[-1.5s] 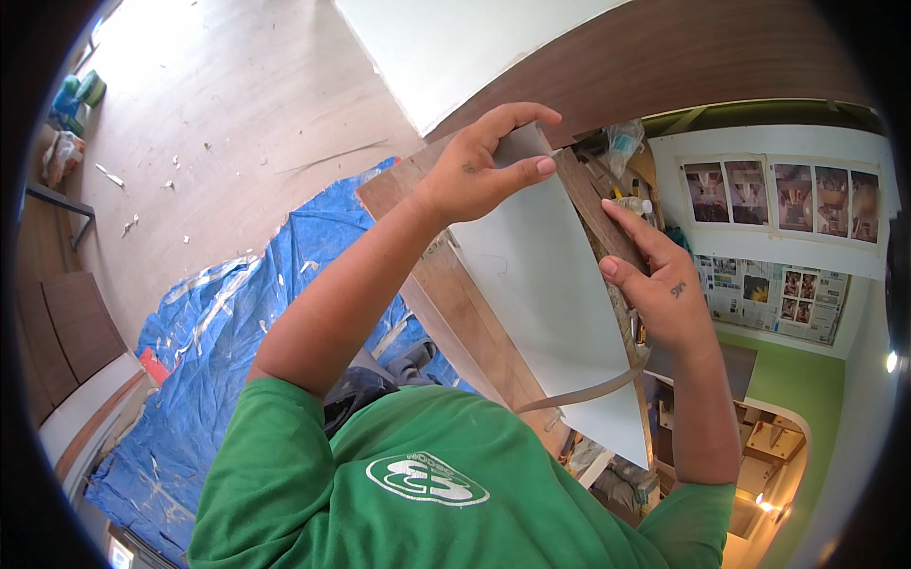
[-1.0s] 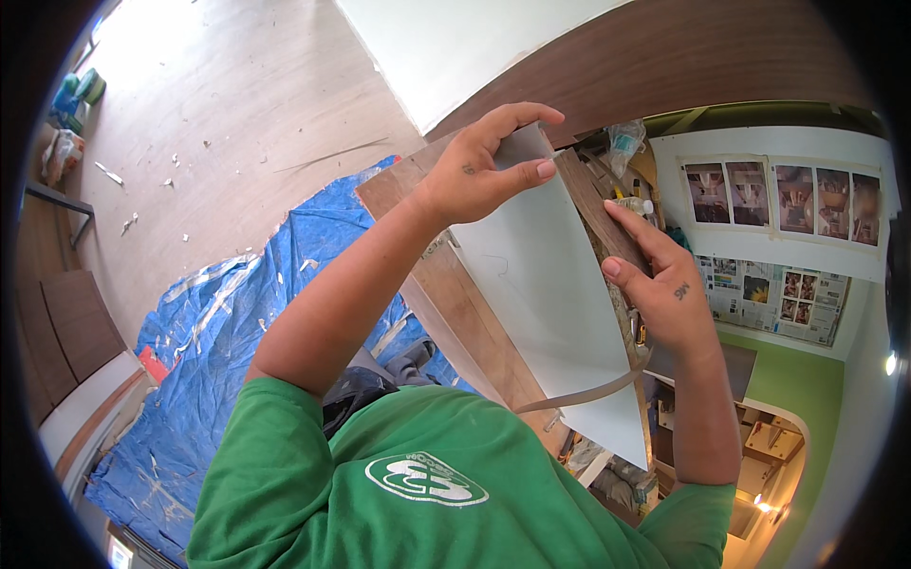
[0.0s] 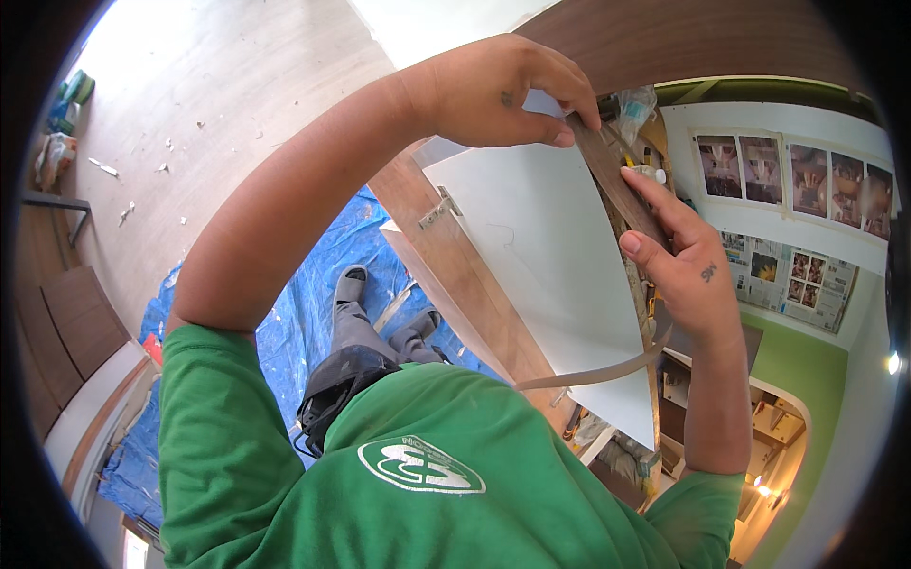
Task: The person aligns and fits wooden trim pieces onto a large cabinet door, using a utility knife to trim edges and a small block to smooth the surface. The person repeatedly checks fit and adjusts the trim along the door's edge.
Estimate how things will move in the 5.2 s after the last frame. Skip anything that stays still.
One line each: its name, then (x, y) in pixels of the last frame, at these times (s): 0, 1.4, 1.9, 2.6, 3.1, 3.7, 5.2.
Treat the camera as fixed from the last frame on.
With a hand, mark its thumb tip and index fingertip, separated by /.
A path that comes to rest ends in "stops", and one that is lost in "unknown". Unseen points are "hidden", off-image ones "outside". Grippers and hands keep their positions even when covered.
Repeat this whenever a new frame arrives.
white cabinet door panel with wood-grain face: (558, 277) (553, 259) (557, 258) (554, 272) (555, 274) (559, 276) (587, 278)
long wood-grain edge trim strip: (632, 211) (629, 210) (627, 208) (627, 213) (626, 214) (628, 217) (635, 271)
left hand: (562, 132)/(591, 119) (585, 102)/(575, 107) (580, 109)/(562, 115) (585, 143)/(604, 127) (576, 153)/(586, 141) (577, 151)/(586, 141) (554, 160)/(571, 140)
right hand: (622, 240)/(624, 178) (615, 243)/(621, 177) (616, 240)/(620, 176) (613, 242)/(618, 180) (611, 242)/(617, 177) (608, 249)/(625, 179) (632, 319)/(646, 274)

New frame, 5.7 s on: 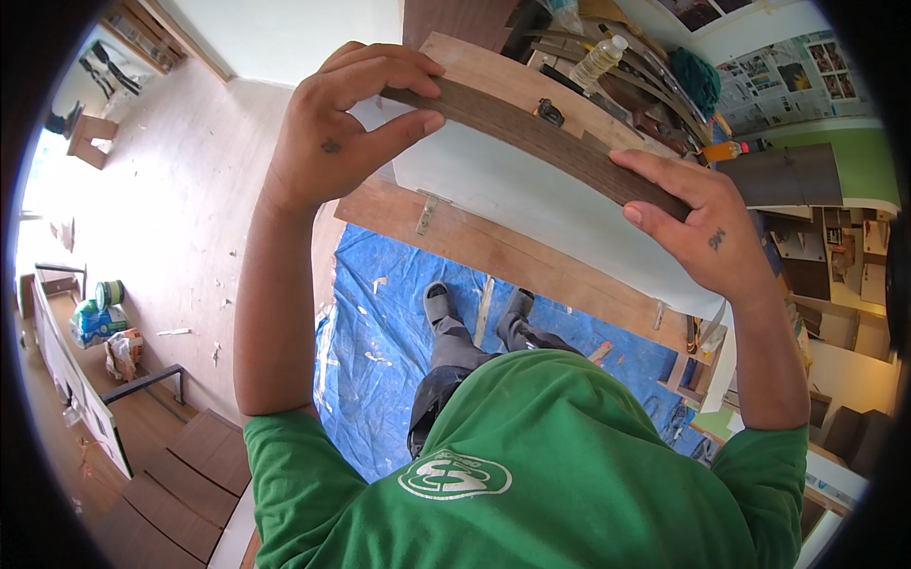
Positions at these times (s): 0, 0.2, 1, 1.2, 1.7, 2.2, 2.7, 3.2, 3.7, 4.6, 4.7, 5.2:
white cabinet door panel with wood-grain face: (545, 206) (545, 207) (544, 205) (546, 205) (545, 205) (546, 203) (525, 201) (518, 199) (525, 197) (525, 209) (526, 210) (524, 201)
long wood-grain edge trim strip: (595, 166) (595, 167) (593, 166) (592, 166) (593, 166) (595, 165) (570, 153) (564, 148) (573, 152) (560, 150) stops
left hand: (428, 121)/(425, 95) (427, 119)/(425, 95) (430, 117)/(428, 91) (429, 116)/(426, 90) (429, 118)/(426, 92) (432, 119)/(429, 92) (414, 113)/(420, 87) (405, 109)/(408, 92) (393, 106)/(359, 58) (417, 68)/(387, 78) (416, 68)/(390, 77) (395, 83)/(388, 73)

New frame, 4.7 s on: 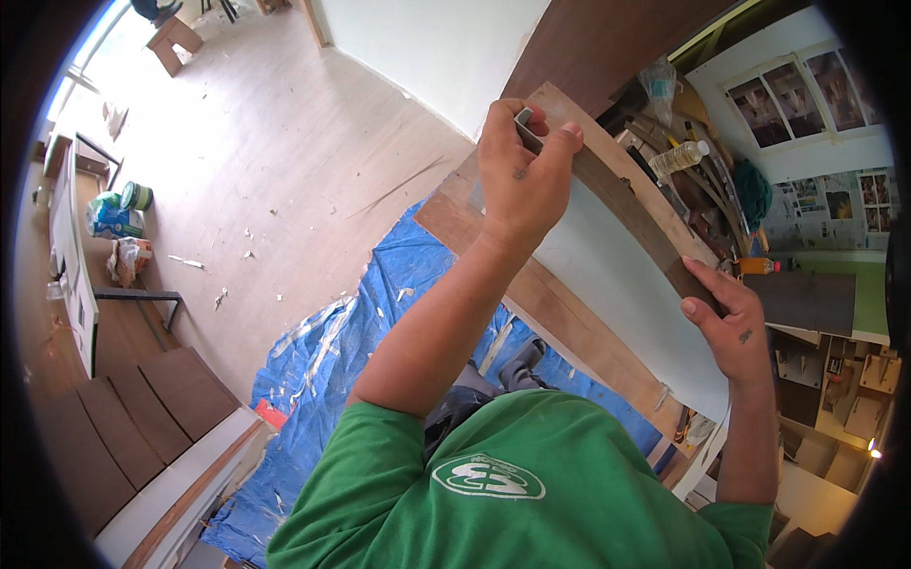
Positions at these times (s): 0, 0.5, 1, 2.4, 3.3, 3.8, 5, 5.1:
white cabinet door panel with wood-grain face: (612, 275) (614, 267) (613, 254) (662, 305) (679, 323) stops
long wood-grain edge trim strip: (653, 238) (655, 237) (650, 233) (684, 272) (697, 300) stops
left hand: (567, 126)/(540, 122) (548, 131)/(539, 118) (539, 121)/(538, 124) (650, 261)/(661, 244) (652, 266)/(657, 248) (650, 264)/(655, 246) stops
right hand: (684, 307)/(687, 259) (685, 302)/(689, 256) (682, 302)/(686, 256) (686, 313)/(696, 245) (726, 365)/(732, 369) (724, 360)/(730, 368) stops

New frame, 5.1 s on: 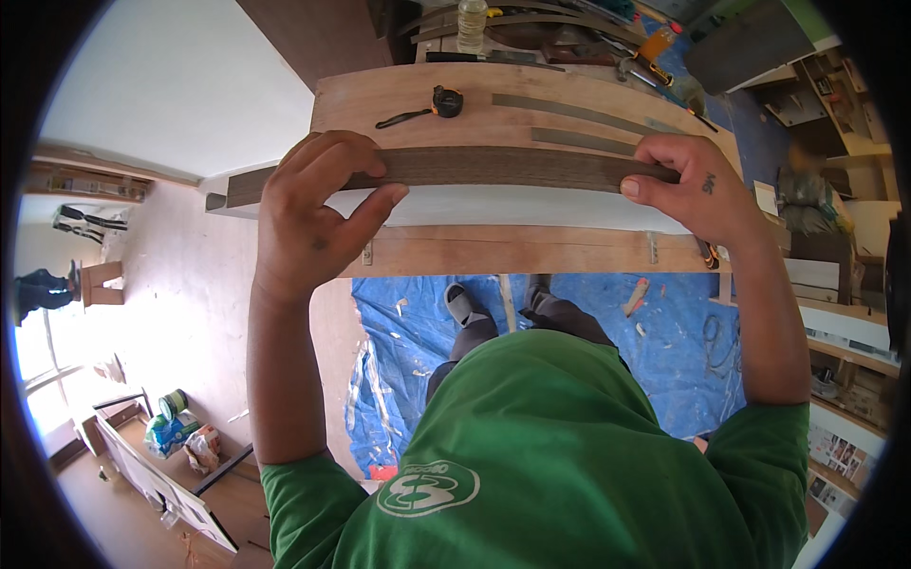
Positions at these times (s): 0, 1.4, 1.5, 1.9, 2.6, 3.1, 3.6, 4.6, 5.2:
white cabinet door panel with wood-grain face: (505, 206) (572, 199) (577, 199) (575, 199) (588, 198) (636, 207) (639, 205) (645, 203) (649, 204)
long wood-grain edge trim strip: (505, 166) (573, 168) (575, 168) (574, 168) (604, 170) (644, 179) (640, 180) (644, 181) (649, 180)
left hand: (392, 190)/(370, 175) (531, 184)/(529, 172) (530, 184)/(528, 171) (528, 185)/(525, 172) (592, 197)/(597, 162) (631, 197)/(634, 181) (624, 197)/(629, 181) (612, 196)/(617, 179) (605, 192)/(609, 176)
right hand: (625, 188)/(650, 186) (664, 183)/(687, 191) (664, 183)/(686, 190) (662, 183)/(681, 185) (659, 182)/(678, 187) (738, 224)/(758, 210) (766, 210)/(781, 218) (743, 210)/(759, 216) (740, 208)/(753, 211)

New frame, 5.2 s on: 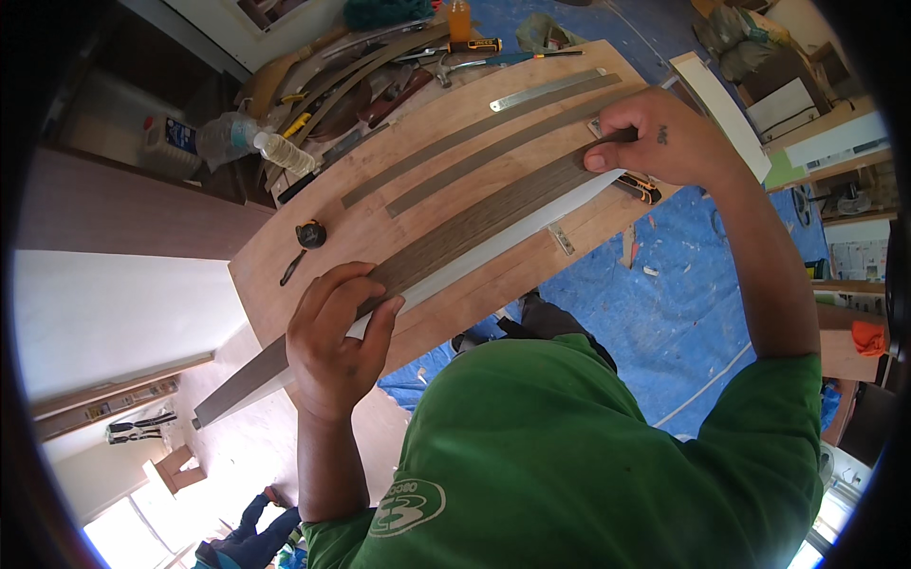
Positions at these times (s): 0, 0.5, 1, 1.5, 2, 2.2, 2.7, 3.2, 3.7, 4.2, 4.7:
white cabinet door panel with wood-grain face: (441, 279) (439, 280) (553, 210) (551, 215) (553, 218) (553, 219) (552, 222) (552, 222) (551, 221) (553, 223) (443, 285)
long wood-grain edge trim strip: (427, 255) (428, 255) (552, 181) (543, 187) (541, 191) (543, 190) (543, 189) (542, 189) (540, 191) (542, 191) (432, 259)
left hand: (391, 303)/(375, 295) (398, 303)/(381, 283) (530, 215)/(527, 196) (523, 216)/(523, 197) (517, 220)/(519, 201) (517, 219)/(520, 200) (516, 219)/(519, 200) (516, 221)/(516, 202) (517, 221)/(519, 201) (529, 229)/(544, 195) (603, 244)/(603, 165)
right hand: (591, 165)/(617, 149) (589, 165)/(620, 149) (590, 171)/(630, 149) (665, 126)/(674, 118) (657, 124)/(660, 122) (653, 123)/(657, 122) (651, 121)/(654, 121) (648, 119)/(650, 120) (650, 124)/(650, 121) (617, 195)/(613, 126) (639, 192)/(611, 127)

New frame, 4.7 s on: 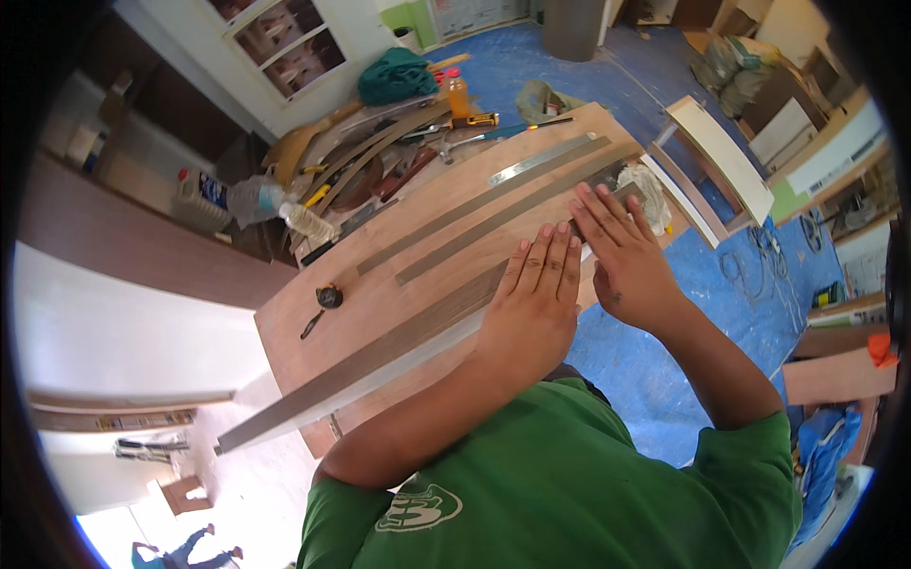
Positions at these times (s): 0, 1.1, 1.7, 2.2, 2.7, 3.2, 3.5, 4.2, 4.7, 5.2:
white cabinet door panel with wood-grain face: (431, 347) (442, 342) (470, 318) (482, 325) (485, 305) (412, 330) (411, 321) (412, 317) (407, 319) (399, 322)
long wood-grain edge trim strip: (423, 326) (428, 316) (470, 310) (482, 319) (489, 306) (437, 334) (442, 332) (443, 329) (438, 327) (435, 328)
wooden smoothing block: (688, 192) (688, 192) (674, 196) (690, 174) (700, 226) (467, 305) (501, 290) (669, 232) (634, 259) (578, 272)
left hand: (571, 311)/(566, 242) (367, 352)/(340, 320) (335, 348)/(337, 360) (360, 355)/(339, 362) (395, 379)/(396, 319) (391, 374)/(420, 331) (388, 379)/(421, 333) (388, 380)/(420, 332) stops
right hand: (608, 261)/(576, 205) (611, 252)/(585, 195) (671, 200)/(675, 193) (686, 198)/(691, 184) (716, 211)/(696, 209) (496, 345)/(541, 342) (517, 332)/(564, 333) (652, 203)/(680, 238) (630, 249)/(648, 261) (578, 283)/(596, 279)

